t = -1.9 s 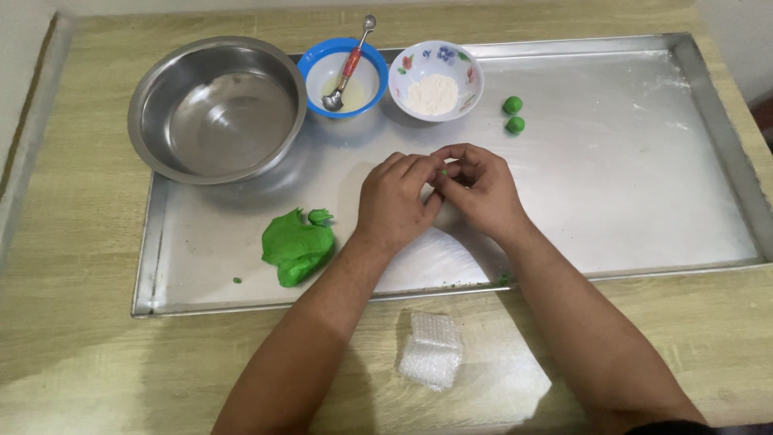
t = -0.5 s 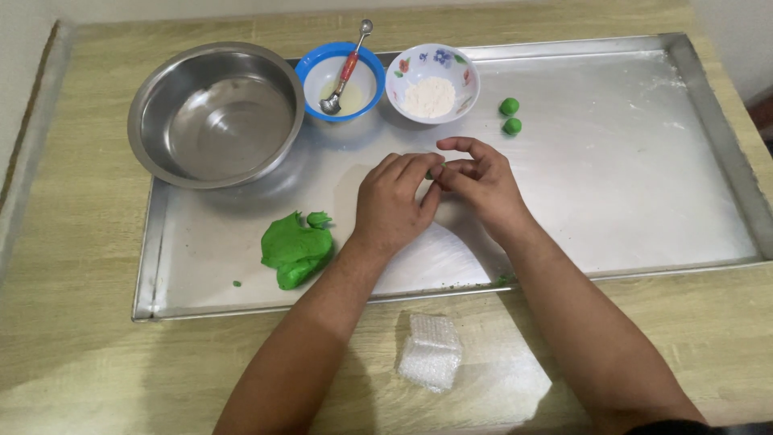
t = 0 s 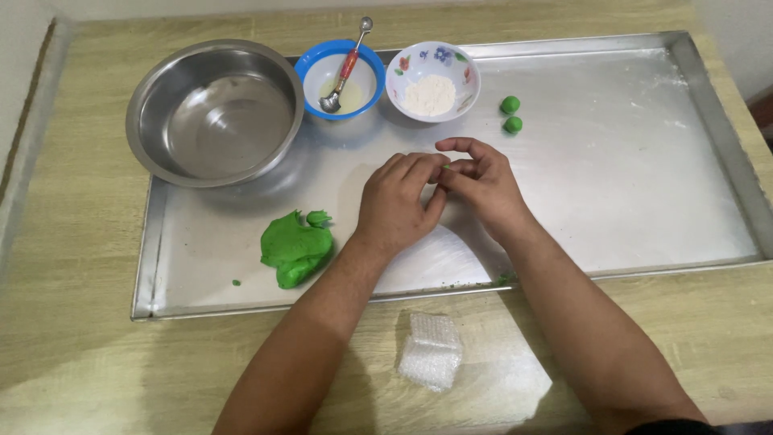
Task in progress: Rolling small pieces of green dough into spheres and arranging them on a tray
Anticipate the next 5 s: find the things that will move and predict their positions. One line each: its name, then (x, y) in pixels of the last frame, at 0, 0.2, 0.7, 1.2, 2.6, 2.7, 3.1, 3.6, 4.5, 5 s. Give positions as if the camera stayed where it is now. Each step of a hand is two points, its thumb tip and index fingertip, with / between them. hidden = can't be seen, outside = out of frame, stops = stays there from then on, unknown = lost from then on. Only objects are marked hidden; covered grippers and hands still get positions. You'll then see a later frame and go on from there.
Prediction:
small green dough ball: (442, 170) (442, 172) (440, 184) hidden (436, 180) stops
left hand: (441, 185)/(445, 160) (439, 189)/(443, 163) (431, 204)/(445, 168) (437, 195)/(443, 162) (442, 187)/(444, 158) (444, 189)/(443, 155) (440, 184)/(440, 155) (442, 194)/(443, 160) stops
right hand: (439, 173)/(439, 146) (434, 179)/(430, 152) (433, 188)/(419, 163) (435, 181)/(433, 153) (441, 171)/(439, 149) (441, 169)/(438, 149) (443, 170)/(438, 152) (437, 172)/(432, 160) (435, 171)/(435, 156) (437, 169)/(438, 154)

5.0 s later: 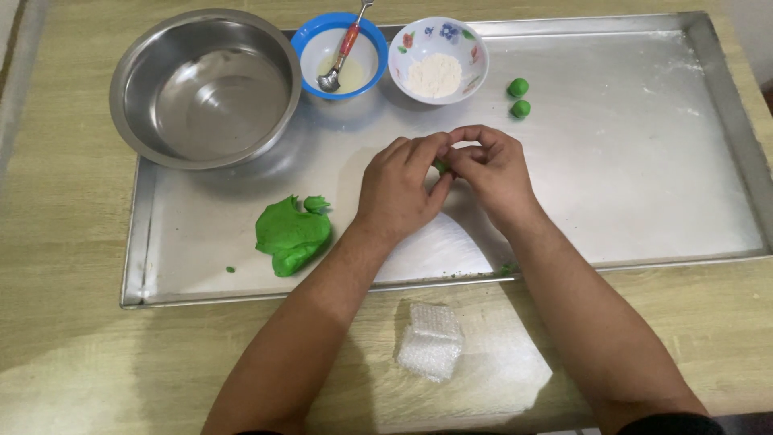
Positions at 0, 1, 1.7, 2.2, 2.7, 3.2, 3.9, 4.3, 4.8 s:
small green dough ball: (440, 166) (445, 152) (444, 152) (446, 153) (436, 170) (439, 169) (431, 163) (433, 159) (444, 147)

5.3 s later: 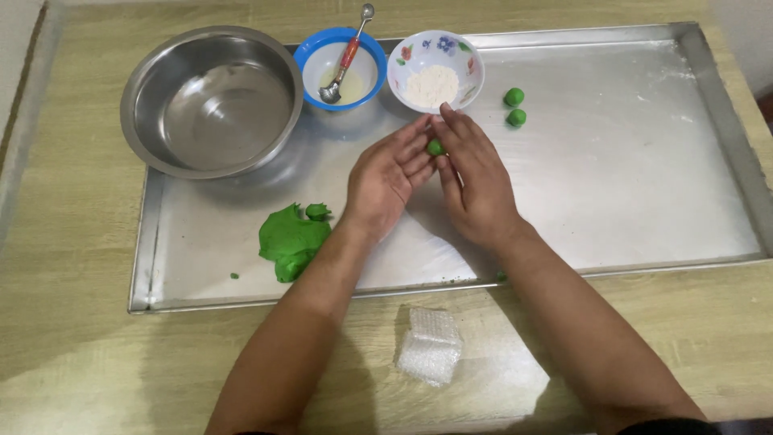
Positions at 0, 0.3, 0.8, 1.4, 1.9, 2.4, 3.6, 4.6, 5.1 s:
small green dough ball: (435, 147) (431, 147) (425, 147) (417, 147) (409, 151) (411, 154) (410, 159) hidden hidden
left hand: (406, 134)/(428, 116) (386, 117)/(466, 148) (375, 119)/(447, 144) (353, 107)/(437, 125) (340, 105)/(434, 113) (332, 109)/(425, 107) (349, 111)/(441, 114) (428, 159)/(451, 147) (395, 126)/(477, 159)
right hand: (442, 154)/(434, 117) (411, 181)/(406, 137) (414, 177)/(405, 136) (414, 183)/(415, 129) (412, 188)/(408, 136) (409, 199)/(409, 140) (399, 205)/(405, 137) (399, 194)/(411, 117) (393, 210)/(408, 125)

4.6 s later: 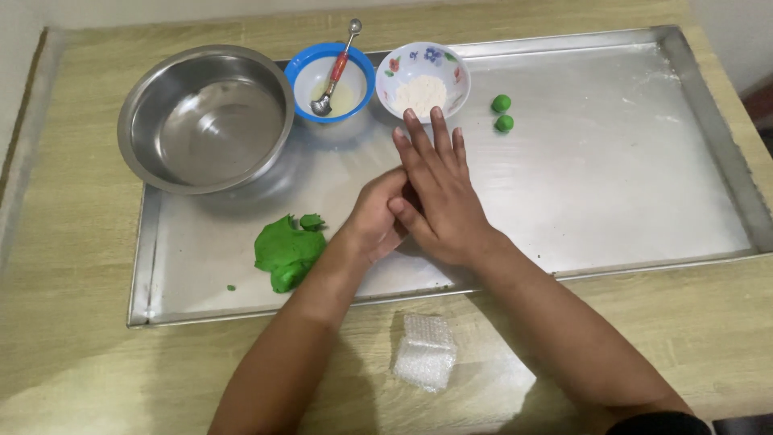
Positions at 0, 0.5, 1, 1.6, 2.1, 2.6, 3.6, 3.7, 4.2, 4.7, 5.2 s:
left hand: (416, 169)/(439, 156) (381, 139)/(464, 168) (377, 134)/(462, 162) (353, 135)/(445, 167) (349, 132)/(441, 155) (330, 126)/(425, 129) (515, 256)/(479, 142) (500, 255)/(468, 137) (470, 214)/(459, 143) (477, 230)/(475, 155) (492, 266)/(478, 156)
right hand: (387, 205)/(396, 130) (382, 220)/(394, 138) (387, 214)/(393, 142) (414, 182)/(412, 132) (416, 177)/(412, 130) (411, 180)/(409, 133) (484, 143)/(445, 105) (495, 139)/(431, 111) (502, 130)/(411, 127) (525, 127)/(429, 119) (526, 119)/(435, 113)

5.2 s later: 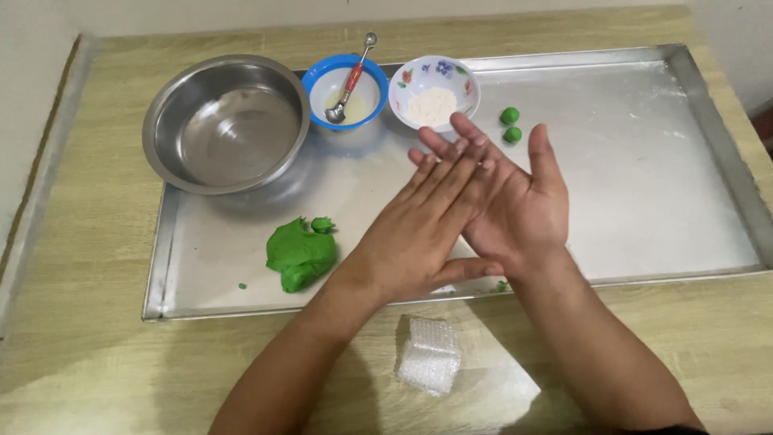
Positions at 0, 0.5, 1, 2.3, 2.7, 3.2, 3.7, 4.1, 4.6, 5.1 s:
left hand: (503, 272)/(492, 164) (490, 232)/(480, 158) (509, 279)/(489, 171) (491, 249)/(464, 151) (491, 249)/(467, 150) (505, 264)/(485, 162) (467, 190)/(436, 141) (451, 172)/(451, 145) (423, 164)/(464, 152) (385, 143)/(471, 151)
right hand: (540, 129)/(451, 121) (516, 137)/(431, 133) (522, 141)/(436, 132) (487, 148)/(405, 150) (481, 155)/(399, 152) (511, 228)/(472, 149) (472, 182)/(450, 146) (442, 186)/(433, 151) (458, 193)/(445, 133) (405, 234)/(409, 145)

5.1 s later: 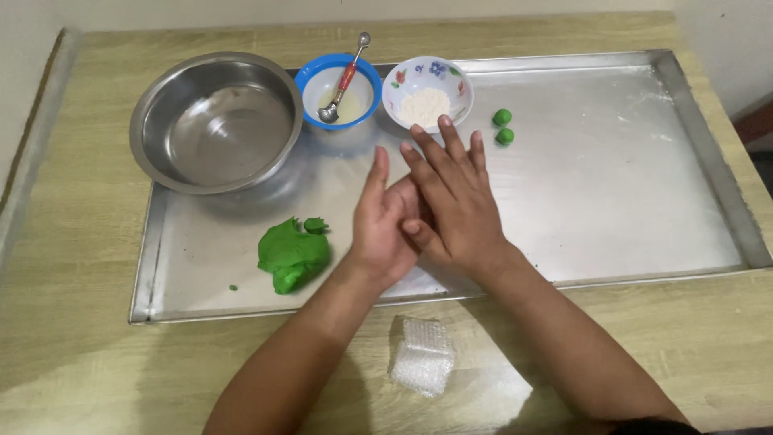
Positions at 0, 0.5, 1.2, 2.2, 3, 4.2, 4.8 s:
left hand: (380, 143)/(465, 152) (375, 137)/(450, 131) (428, 164)/(468, 151) (395, 144)/(435, 139) (431, 178)/(438, 168) (384, 169)/(405, 170) (385, 165)/(408, 174)
right hand: (400, 234)/(404, 144) (383, 254)/(390, 156) (414, 238)/(409, 144) (387, 245)/(382, 169) (393, 220)/(409, 141) (394, 207)/(399, 185) (392, 215)/(393, 194)

